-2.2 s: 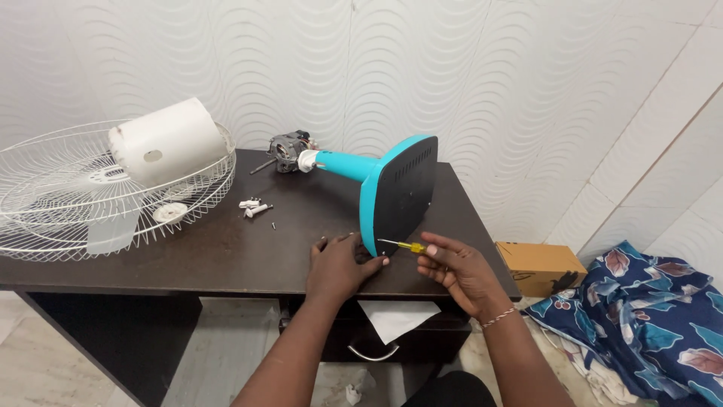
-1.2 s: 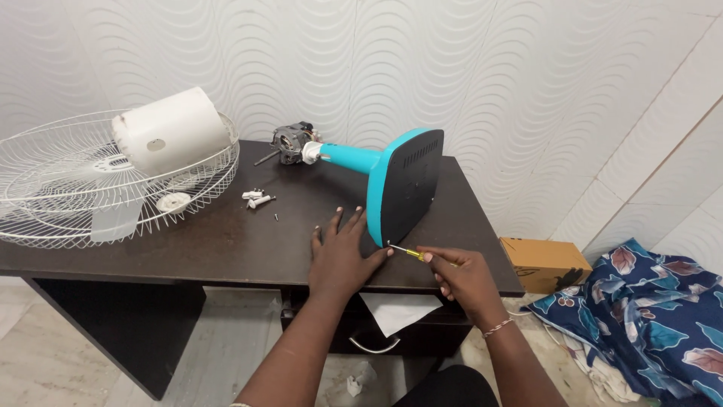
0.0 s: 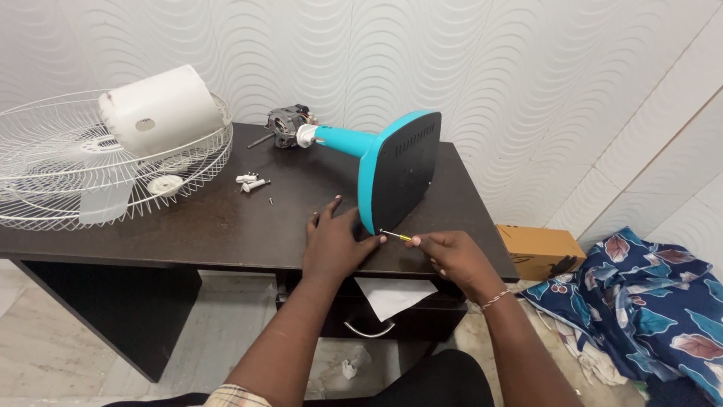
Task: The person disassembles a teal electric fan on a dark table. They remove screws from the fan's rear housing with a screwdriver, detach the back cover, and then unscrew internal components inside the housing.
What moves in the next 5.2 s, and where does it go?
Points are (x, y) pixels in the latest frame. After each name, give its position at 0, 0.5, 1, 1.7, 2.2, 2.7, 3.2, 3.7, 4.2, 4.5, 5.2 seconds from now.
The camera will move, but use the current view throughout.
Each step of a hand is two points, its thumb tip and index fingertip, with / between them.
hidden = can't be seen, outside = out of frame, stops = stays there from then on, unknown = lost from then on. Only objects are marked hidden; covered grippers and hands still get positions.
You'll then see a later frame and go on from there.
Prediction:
yellow-handled screwdriver: (411, 240) (414, 242) (424, 232) (423, 237) (422, 231) (421, 235) (422, 234) (420, 235) (428, 229) (442, 238) (419, 235)
right hand: (415, 239)/(407, 248) (415, 251)/(409, 230) (427, 231)/(436, 228) (431, 225)/(431, 247) (423, 234)/(433, 227) (426, 238)/(434, 227) (428, 241)/(445, 223) (427, 233)/(441, 219) (439, 228)/(449, 213) (452, 216)/(440, 210) (382, 226)/(385, 234)

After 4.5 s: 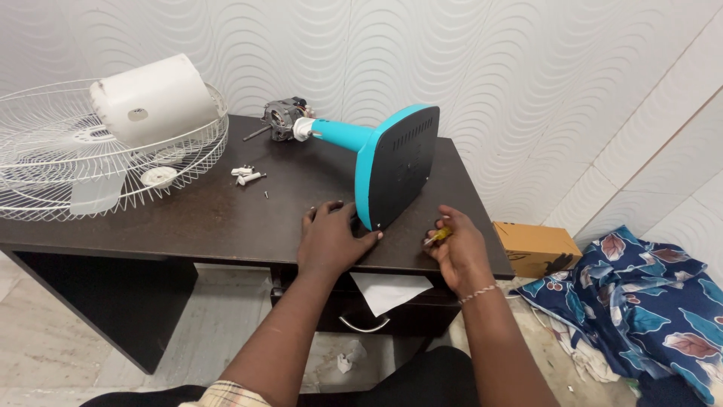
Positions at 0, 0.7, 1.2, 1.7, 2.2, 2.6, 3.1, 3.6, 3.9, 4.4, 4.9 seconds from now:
yellow-handled screwdriver: (439, 235) (417, 232) (400, 229) (404, 228) (405, 227) (404, 227) (405, 229) stops
small metal screw: (378, 225) (379, 225) (379, 226) (378, 227) (378, 226) (377, 225) (379, 226) (379, 227) (379, 228) (377, 229) (303, 212)
left hand: (378, 238)/(359, 208) (379, 238)/(359, 209) (375, 238)/(357, 209) (373, 237)/(357, 207) (374, 237)/(356, 207) (375, 237)/(358, 207) (373, 236)/(358, 208) (375, 236)/(358, 207) (376, 235)/(348, 197) (371, 235)/(367, 227) (301, 217)/(293, 212)
right hand: (450, 213)/(438, 207) (379, 223)/(383, 230) (379, 235)/(385, 227) (379, 228)/(385, 226) (379, 228)/(386, 227) (378, 224)/(387, 226) (379, 231)/(385, 223) (381, 231)/(387, 226) (382, 226)/(388, 227) (383, 229)/(381, 231) (384, 219)/(385, 224)

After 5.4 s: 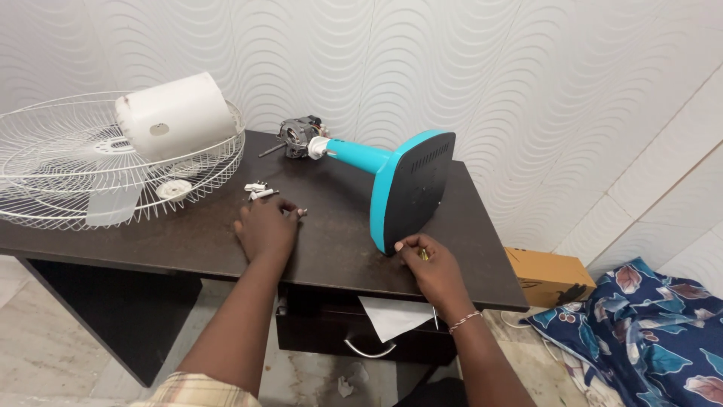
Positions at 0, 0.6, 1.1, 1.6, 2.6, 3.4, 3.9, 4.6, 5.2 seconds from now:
yellow-handled screwdriver: (425, 257) (430, 292) (452, 255) (470, 226) (470, 223) (471, 220) (466, 222) (464, 223) (471, 217)
teal fan stand with black base plate and motor: (392, 176) (392, 176) (392, 176) (392, 176) (401, 189) (402, 186) stops
left hand: (300, 213)/(292, 213) (319, 247)/(316, 241) (420, 269)/(425, 257) (450, 141)/(453, 107) (432, 165)/(443, 134) stops
right hand: (399, 246)/(398, 251) (415, 235)/(408, 239) (479, 237)/(478, 223) (477, 222)/(491, 222) (482, 220)/(495, 221) (490, 210)/(487, 215) (477, 216)/(473, 224) (467, 226)/(471, 225) (480, 214)/(487, 212)

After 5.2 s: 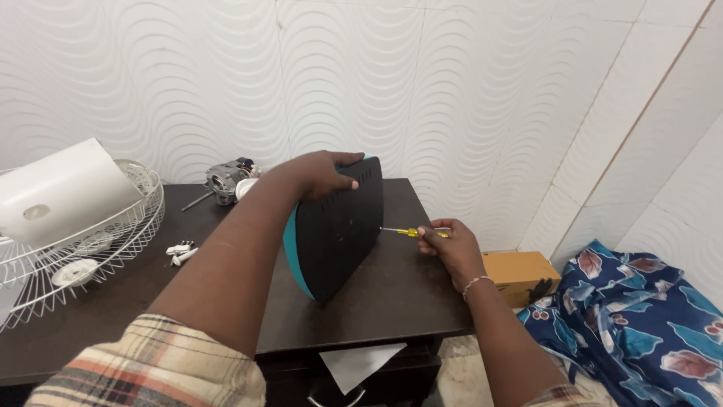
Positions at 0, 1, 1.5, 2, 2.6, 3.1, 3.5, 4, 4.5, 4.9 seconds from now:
yellow-handled screwdriver: (413, 232) (405, 239) (406, 239) (405, 240) (404, 238) (420, 224) (400, 223) (396, 222) (402, 222) (403, 222)
right hand: (421, 228)/(429, 224) (404, 242)/(408, 234) (404, 245)/(410, 234) (402, 246)/(409, 239) (405, 243)/(404, 231) (402, 221)/(406, 231) (384, 221)/(384, 236) (384, 228)/(390, 229) (384, 224)/(390, 228) (386, 223)/(391, 238)

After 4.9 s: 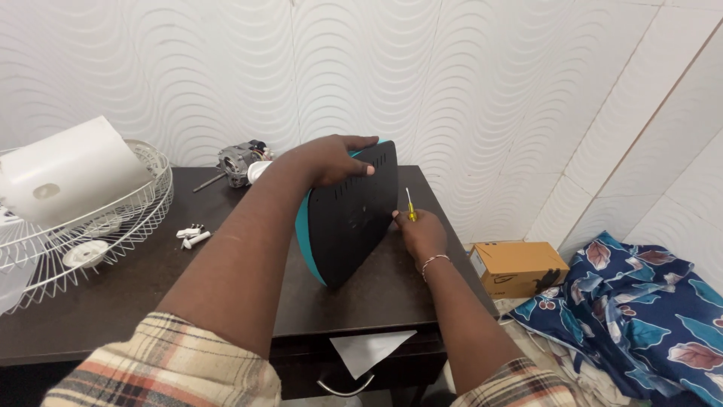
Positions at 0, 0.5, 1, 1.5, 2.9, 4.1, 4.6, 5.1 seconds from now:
yellow-handled screwdriver: (412, 213) (413, 212) (416, 209) (410, 205) (398, 210) (399, 208) (399, 209) (434, 206)
left hand: (369, 173)/(375, 138) (368, 173)/(375, 138) (368, 172)/(377, 137) (384, 174)/(389, 159) (239, 238)/(247, 229) (301, 244)/(266, 220) (263, 269)/(234, 235) (307, 241)/(287, 202)
right hand: (395, 213)/(400, 228) (394, 215)/(397, 223) (403, 202)/(407, 207) (401, 204)/(397, 209) (394, 210)/(389, 220) (395, 208)/(390, 218) (394, 211)/(388, 219) (412, 200)/(408, 195)

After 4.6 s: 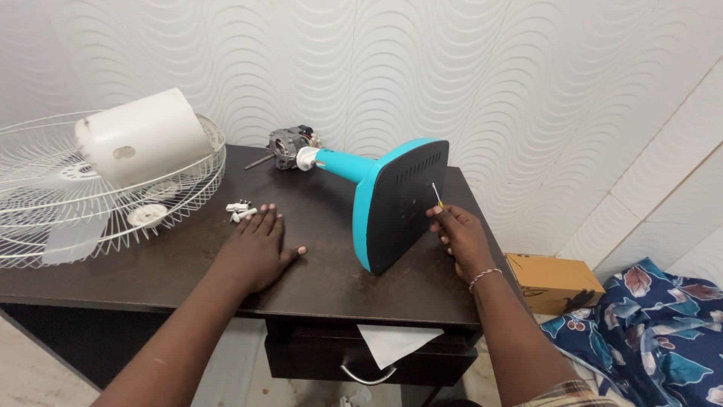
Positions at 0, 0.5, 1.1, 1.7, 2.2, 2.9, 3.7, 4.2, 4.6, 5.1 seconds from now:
yellow-handled screwdriver: (441, 207) (475, 209) (456, 201) (457, 205) (464, 207) (467, 128) (427, 131) (423, 128) (417, 120) (419, 117)
left hand: (301, 249)/(277, 213) (360, 225)/(342, 186) (367, 226)/(356, 197) (361, 252)/(338, 186) (373, 254)/(346, 188) (378, 255)/(358, 194) stops
right hand: (435, 208)/(428, 216) (454, 200)/(449, 195) (440, 200)/(442, 192) (440, 202)/(436, 194) (450, 199)/(457, 200) (456, 137)/(466, 111) (421, 128)/(407, 126) (417, 127)/(400, 127) (399, 126)/(395, 131) (402, 121)/(403, 127)

